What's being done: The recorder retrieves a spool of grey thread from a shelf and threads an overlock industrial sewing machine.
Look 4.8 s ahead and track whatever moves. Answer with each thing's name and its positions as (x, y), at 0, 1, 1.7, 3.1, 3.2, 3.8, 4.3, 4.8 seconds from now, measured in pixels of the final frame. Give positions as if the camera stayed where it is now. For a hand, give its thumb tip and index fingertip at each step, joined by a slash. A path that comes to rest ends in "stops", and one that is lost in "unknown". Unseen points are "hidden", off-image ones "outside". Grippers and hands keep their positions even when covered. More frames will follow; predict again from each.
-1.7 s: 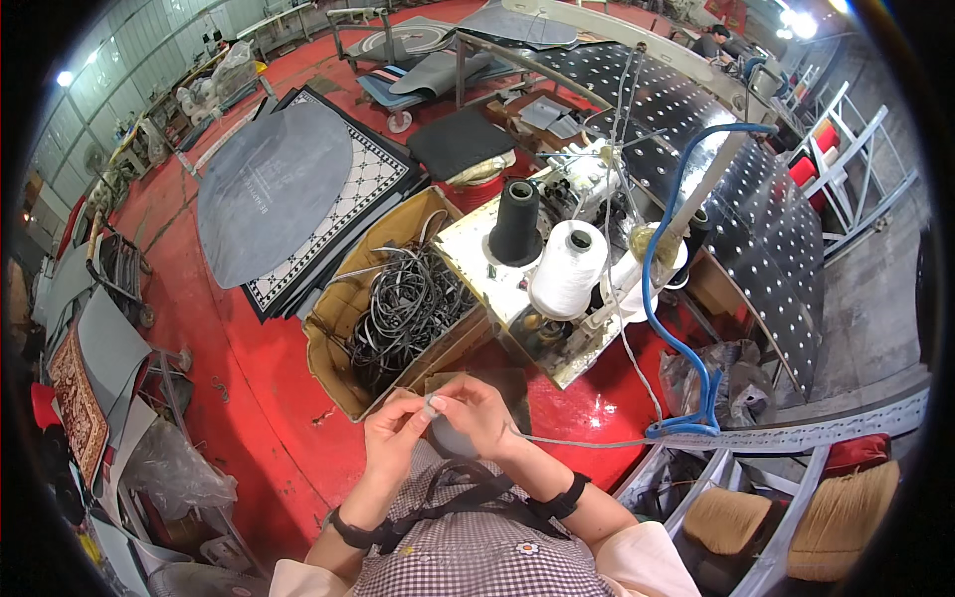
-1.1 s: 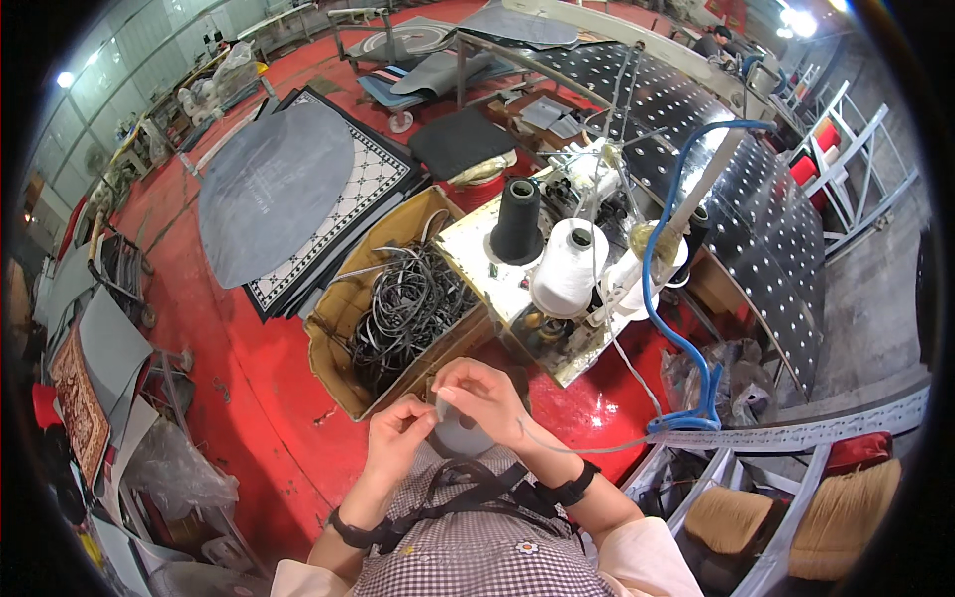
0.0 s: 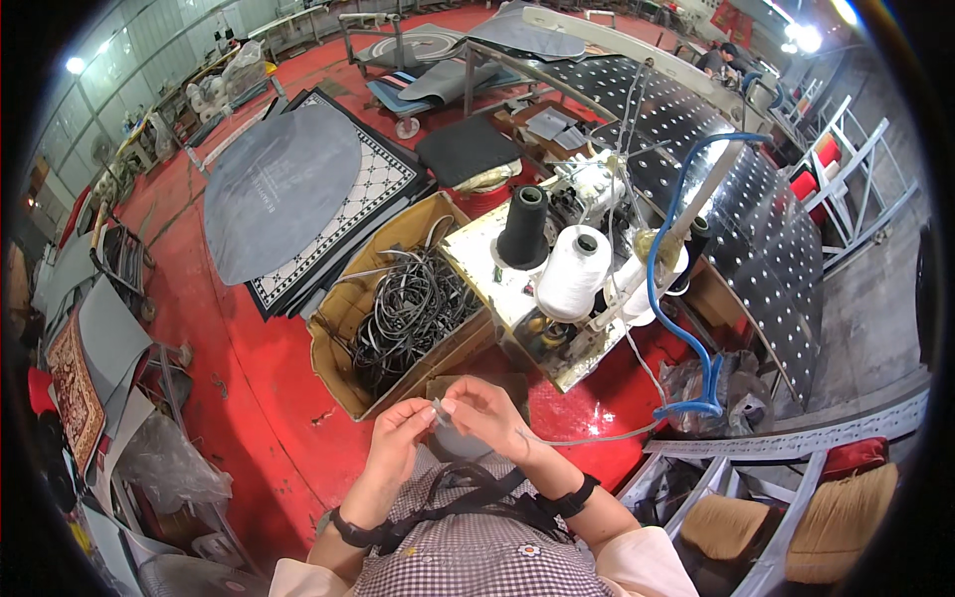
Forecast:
left hand: (429, 411)/(435, 408) (432, 412)/(436, 412) (428, 405)/(432, 405) (444, 420)/(443, 421) (441, 414)/(441, 418) (422, 393)/(422, 399) (435, 411)/(435, 412) (415, 398)/(421, 405)
right hand: (446, 402)/(447, 407) (443, 403)/(436, 400) (446, 408)/(447, 403) (457, 394)/(457, 388) (454, 388)/(452, 386) (440, 428)/(442, 424) (457, 397)/(458, 392) (450, 411)/(450, 403)

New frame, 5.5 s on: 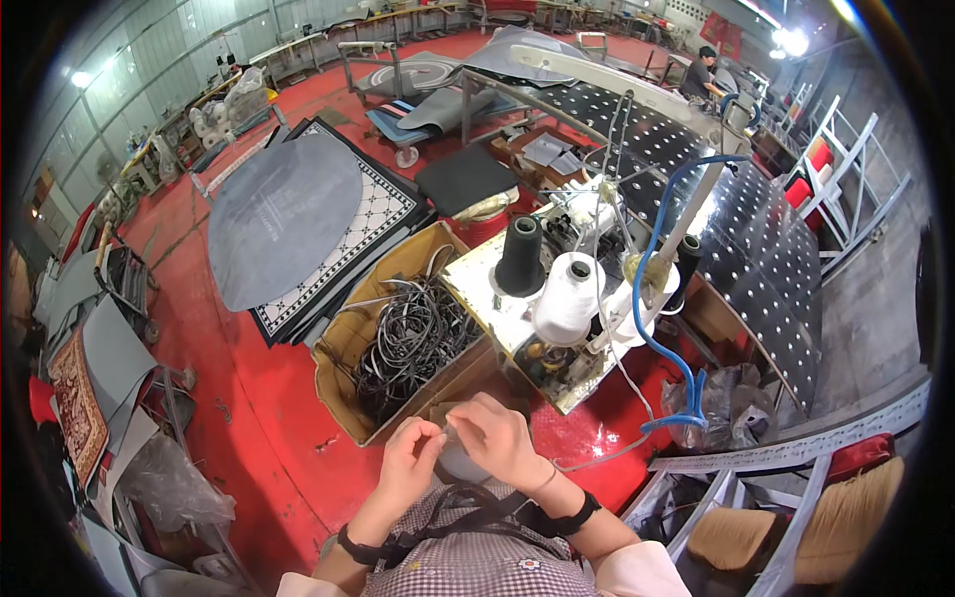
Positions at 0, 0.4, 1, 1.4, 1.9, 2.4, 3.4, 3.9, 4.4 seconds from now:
grey binding tape strip: (446, 428) (437, 424) (434, 425) (437, 420) (445, 410) (436, 425) (433, 415) (447, 412) (453, 369)
left hand: (441, 436)/(436, 437) (431, 426)/(435, 427) (433, 427)/(438, 430) (430, 421)/(434, 423) (429, 431)/(427, 428) (421, 424)/(425, 425) (428, 418)/(436, 422) (433, 432)/(440, 431) (440, 468)/(447, 468)
right hand: (458, 421)/(458, 415) (443, 429)/(438, 423) (450, 414)/(440, 417) (452, 414)/(447, 411) (465, 396)/(465, 393) (460, 408)/(457, 412) (445, 425)/(438, 413) (463, 386)/(452, 391) (448, 275)/(437, 276)

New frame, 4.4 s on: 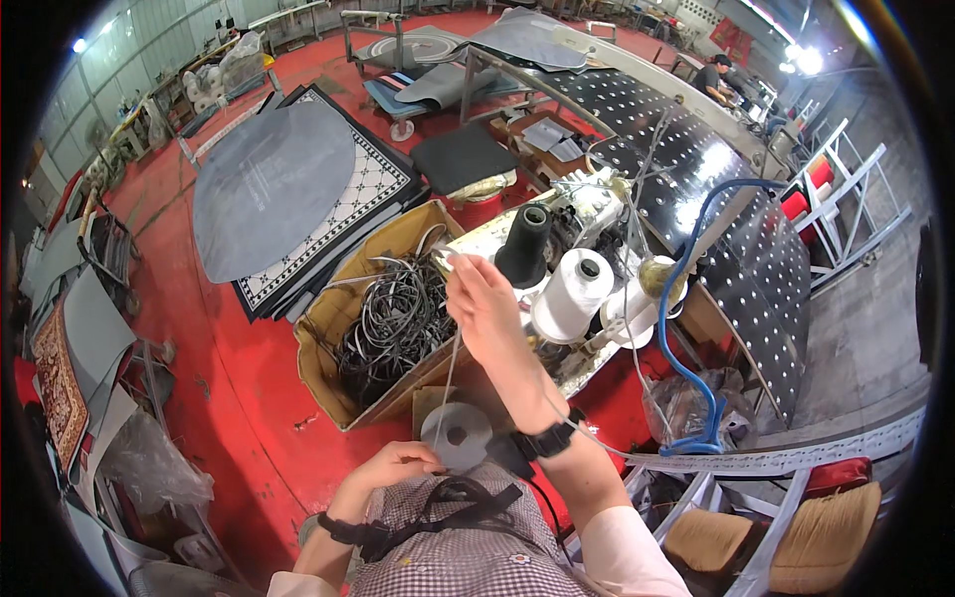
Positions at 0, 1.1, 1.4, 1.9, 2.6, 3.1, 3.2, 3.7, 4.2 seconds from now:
grey binding tape strip: (452, 366) (366, 404) (378, 399) (378, 419) (352, 421) (354, 420) (355, 419) (359, 397) (369, 399)
black-handled scissors: hidden (529, 378) (452, 463) (416, 450) (414, 375) (501, 301) stops
left hand: (431, 465)/(439, 465) (365, 413)/(373, 414) (365, 417)/(372, 419) (369, 434)/(376, 437) (347, 430)/(353, 430) (345, 428)/(350, 427) (344, 428)/(350, 427) (366, 413)/(370, 411) (365, 415)/(366, 412)
right hand: (455, 267)/(442, 267) (524, 394)/(537, 375) (447, 452)/(445, 461) (408, 440)/(407, 456) (403, 369)/(417, 360) (505, 320)/(516, 304) (500, 315)/(510, 305) (365, 399)/(362, 400) (380, 394)/(375, 392)

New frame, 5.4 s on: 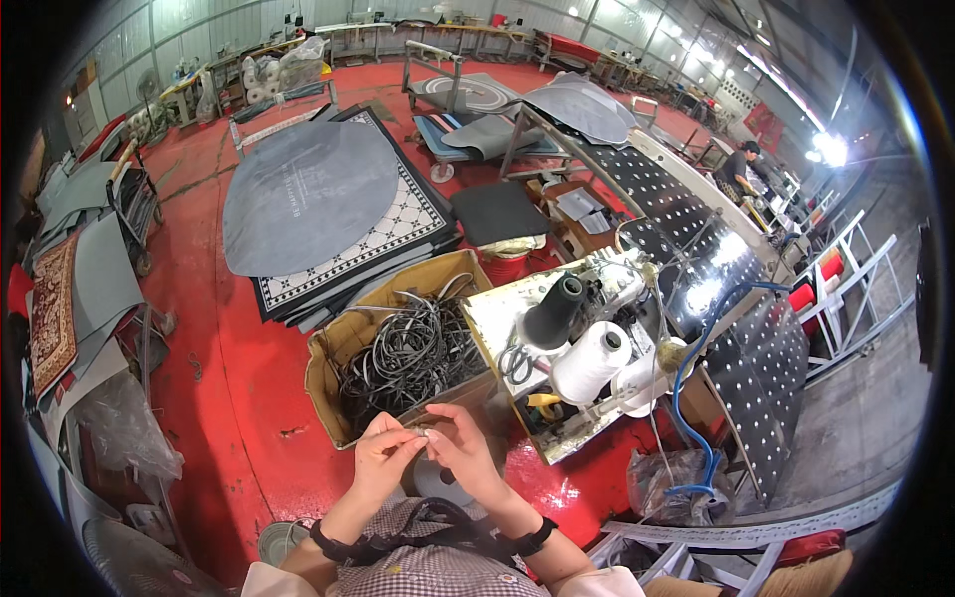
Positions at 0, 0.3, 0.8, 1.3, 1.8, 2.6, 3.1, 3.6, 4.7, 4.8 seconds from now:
grey binding tape strip: (421, 433) (416, 428) (400, 458) (412, 447) (424, 453) (420, 452) (432, 441) (446, 444) (477, 469) (534, 511)
left hand: (422, 442)/(421, 436) (411, 432)/(415, 431) (394, 424)/(396, 426) (410, 447)/(411, 447) (419, 461)/(421, 456) (422, 460)/(423, 456) (422, 464)/(424, 460) (429, 476)/(430, 473) (431, 436)/(450, 428) (434, 439)/(450, 429)
right hand: (432, 432)/(429, 408) (437, 437)/(430, 417) (420, 484)/(419, 479) (433, 469)/(435, 466) (434, 454)/(430, 451) (432, 449)/(429, 447) (446, 409)/(443, 418) (469, 377)/(470, 389) (519, 471)/(510, 466) (524, 480)/(524, 463)

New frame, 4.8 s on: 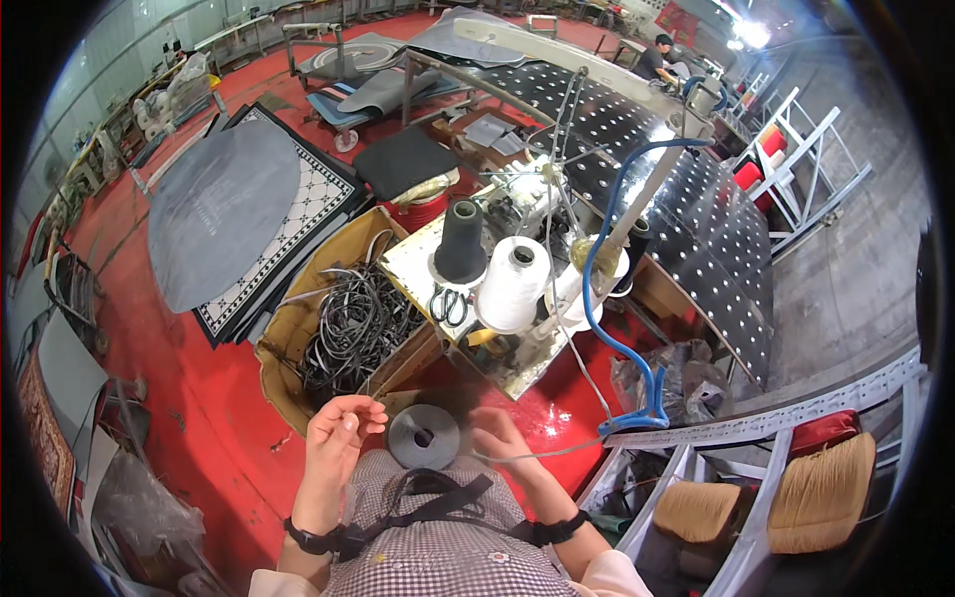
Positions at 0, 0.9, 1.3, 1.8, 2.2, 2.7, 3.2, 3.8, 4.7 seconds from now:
grey binding tape strip: (500, 458) (413, 440) (411, 444) (405, 445) (400, 446) (394, 456) (396, 459) (392, 441) (402, 427)
left hand: (348, 416)/(365, 400) (399, 465)/(411, 463) (391, 456)/(386, 428) (399, 466)/(401, 456) (378, 442)/(382, 438) (372, 445)/(374, 439) (368, 444)/(366, 442) (385, 435)/(384, 434) (396, 442)/(397, 440)
right hand: (478, 429)/(474, 411) (423, 457)/(414, 447) (438, 442)/(426, 434) (416, 459)/(409, 454) (419, 482)/(412, 482) (415, 493)/(410, 494) (422, 488)/(416, 496) (419, 488)/(400, 474) (410, 420)/(412, 411)

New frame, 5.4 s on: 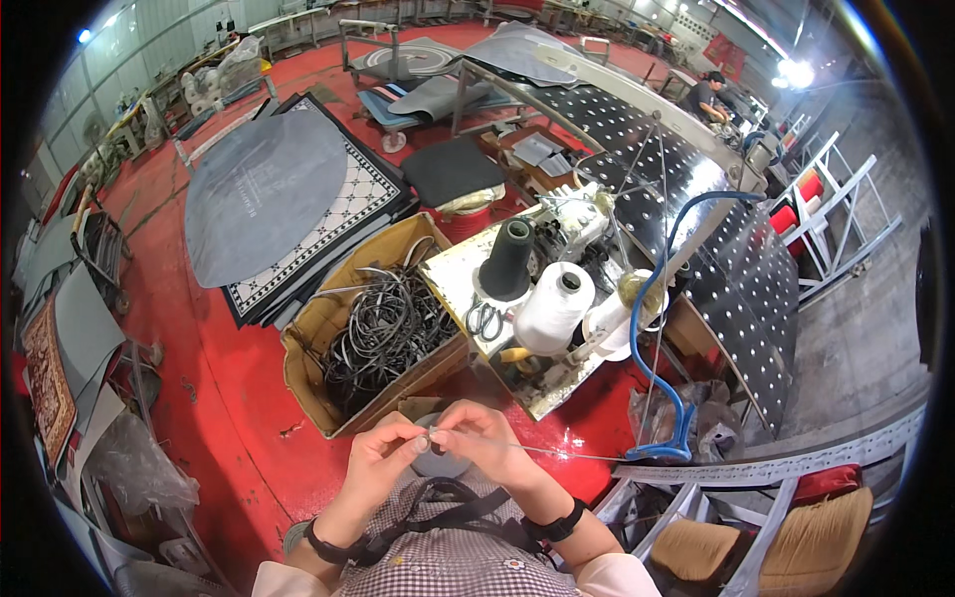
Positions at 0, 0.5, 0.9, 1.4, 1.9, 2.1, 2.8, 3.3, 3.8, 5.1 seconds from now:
grey binding tape strip: (428, 434) (434, 436) (509, 448) (548, 454) hidden hidden hidden hidden hidden hidden
left hand: (425, 445)/(428, 441) (415, 448)/(416, 445) (409, 478)/(410, 476) (431, 540)/(430, 533) (440, 561)/(439, 558) (398, 526)/(409, 510) (149, 342)/(156, 329) (109, 349)/(110, 354) (95, 272)/(96, 277) (146, 136)/(147, 135)
right hand: (441, 437)/(443, 436) (434, 428)/(434, 432) (466, 441)/(467, 442) (502, 452)/(503, 457) (523, 481)/(522, 490) (564, 495)/(557, 463) (308, 387)/(315, 396) (206, 264)/(213, 270) (154, 220)/(159, 222) (188, 138)/(194, 143)

